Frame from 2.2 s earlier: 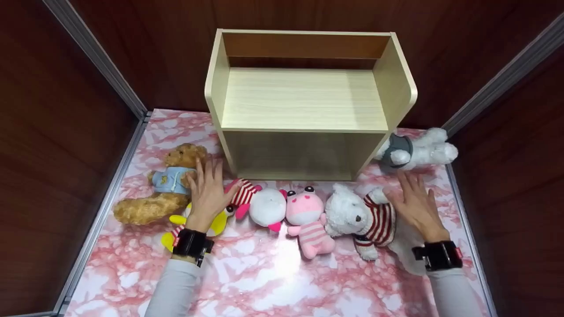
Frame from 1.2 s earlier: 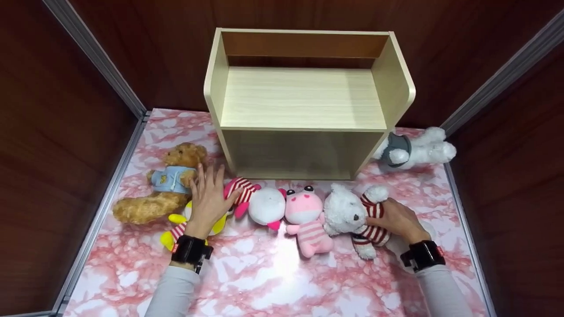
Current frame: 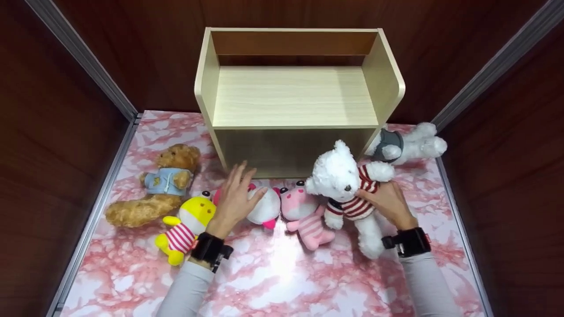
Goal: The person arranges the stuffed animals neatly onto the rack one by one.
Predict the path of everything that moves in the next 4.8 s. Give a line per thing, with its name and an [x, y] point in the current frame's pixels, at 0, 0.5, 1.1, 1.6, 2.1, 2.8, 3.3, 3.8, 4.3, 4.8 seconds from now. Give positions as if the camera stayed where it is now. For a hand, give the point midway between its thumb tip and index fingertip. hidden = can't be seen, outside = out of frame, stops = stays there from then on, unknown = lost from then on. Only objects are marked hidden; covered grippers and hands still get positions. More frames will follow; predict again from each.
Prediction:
white teddy bear in red striped sweater: [354, 195] [336, 194] [325, 190] [319, 185] [311, 181] [318, 172] [319, 148] [318, 142] stops
left hand: [264, 177] [293, 179] [310, 186] [315, 188] [309, 183] [305, 185] [303, 187] stops
right hand: [364, 183] [349, 185] [338, 180] [332, 176] [322, 181] [327, 170] [333, 146] [332, 136] [333, 134] [333, 142]

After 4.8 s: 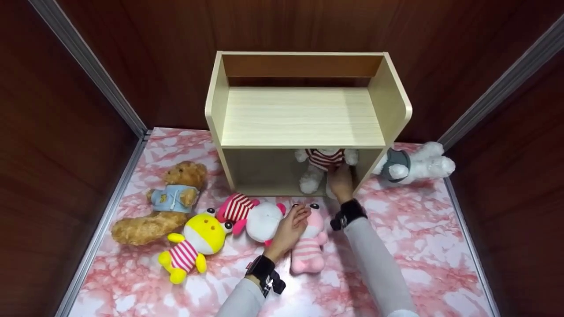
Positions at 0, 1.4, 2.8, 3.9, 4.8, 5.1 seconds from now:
white teddy bear in green shirt: [400, 166] [400, 166] [402, 165] [405, 196] [420, 188] [401, 192]
left hand: [310, 210] [310, 212] [308, 210] [313, 206] [324, 193] [329, 187]
right hand: [339, 160] [385, 188] [402, 171] [421, 195] [442, 199] [417, 204]

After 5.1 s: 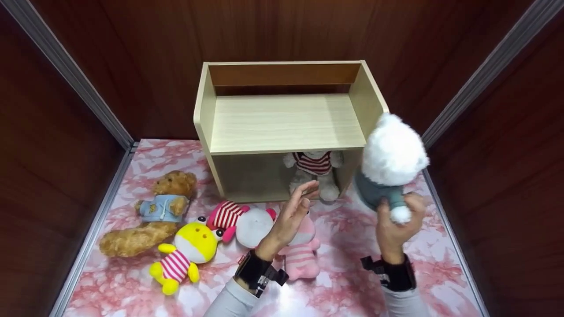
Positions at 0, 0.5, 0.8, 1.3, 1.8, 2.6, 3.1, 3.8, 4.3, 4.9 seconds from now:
white teddy bear in green shirt: [382, 188] [340, 197] [334, 196] [316, 196] [301, 198] [293, 207] [288, 212] [293, 205] [294, 194] [282, 191]
left hand: [316, 187] [312, 181] [309, 182] [295, 179] [284, 179] [280, 188] [277, 188] [277, 177] [275, 190] [282, 195]
right hand: [398, 198] [350, 208] [330, 212] [314, 213] [318, 208] [320, 193] [309, 199] [306, 198] [309, 191] [301, 189]

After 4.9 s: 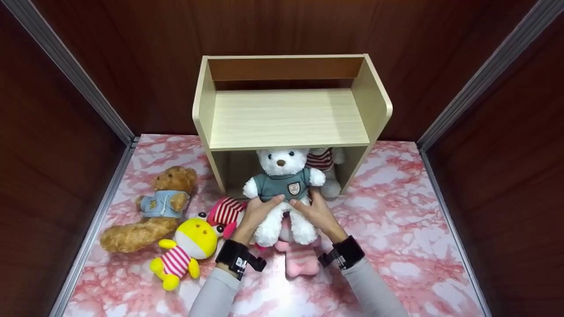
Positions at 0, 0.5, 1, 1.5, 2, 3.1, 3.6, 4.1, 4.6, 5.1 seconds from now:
white teddy bear in green shirt: [283, 188] [260, 181] [257, 182] [268, 166] [272, 162] stops
left hand: [283, 191] [261, 187] [258, 187] [267, 170] [269, 161] [272, 164] [271, 172] [264, 170] [259, 173] [250, 183]
right hand: [302, 186] [309, 179] [305, 181] [311, 181] [312, 181] [312, 181] [311, 182] [312, 181] [316, 175] [317, 178]

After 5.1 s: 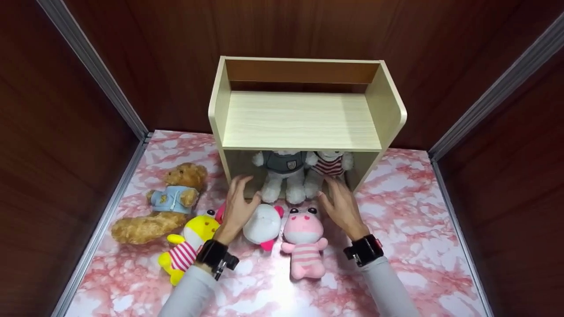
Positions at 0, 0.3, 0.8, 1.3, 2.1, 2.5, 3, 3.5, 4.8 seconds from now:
brown teddy bear in blue hoodie: [171, 200] [171, 200] [171, 200] [173, 199] [171, 202] [165, 195] [161, 185] [185, 180] [265, 198]
left hand: [259, 183] [239, 183] [204, 178] [188, 190] [176, 196] [173, 193] [176, 186] [188, 178] [270, 196]
right hand: [327, 182] [332, 182] [338, 183] [344, 185] [345, 188] [349, 186] [349, 185] [342, 185] [320, 184]

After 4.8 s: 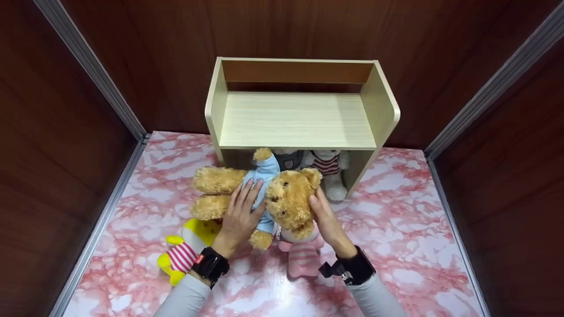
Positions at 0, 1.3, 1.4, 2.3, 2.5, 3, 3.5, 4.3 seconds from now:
brown teddy bear in blue hoodie: [261, 195] [274, 196] [278, 196] [292, 206] [292, 210] [287, 213] [277, 212] [240, 215]
left hand: [266, 195] [275, 195] [279, 198] [270, 185] [275, 189] [285, 205] [281, 211] [243, 210]
right hand: [316, 182] [321, 185] [325, 184] [337, 185] [334, 185] [325, 181] [305, 172] [300, 170]

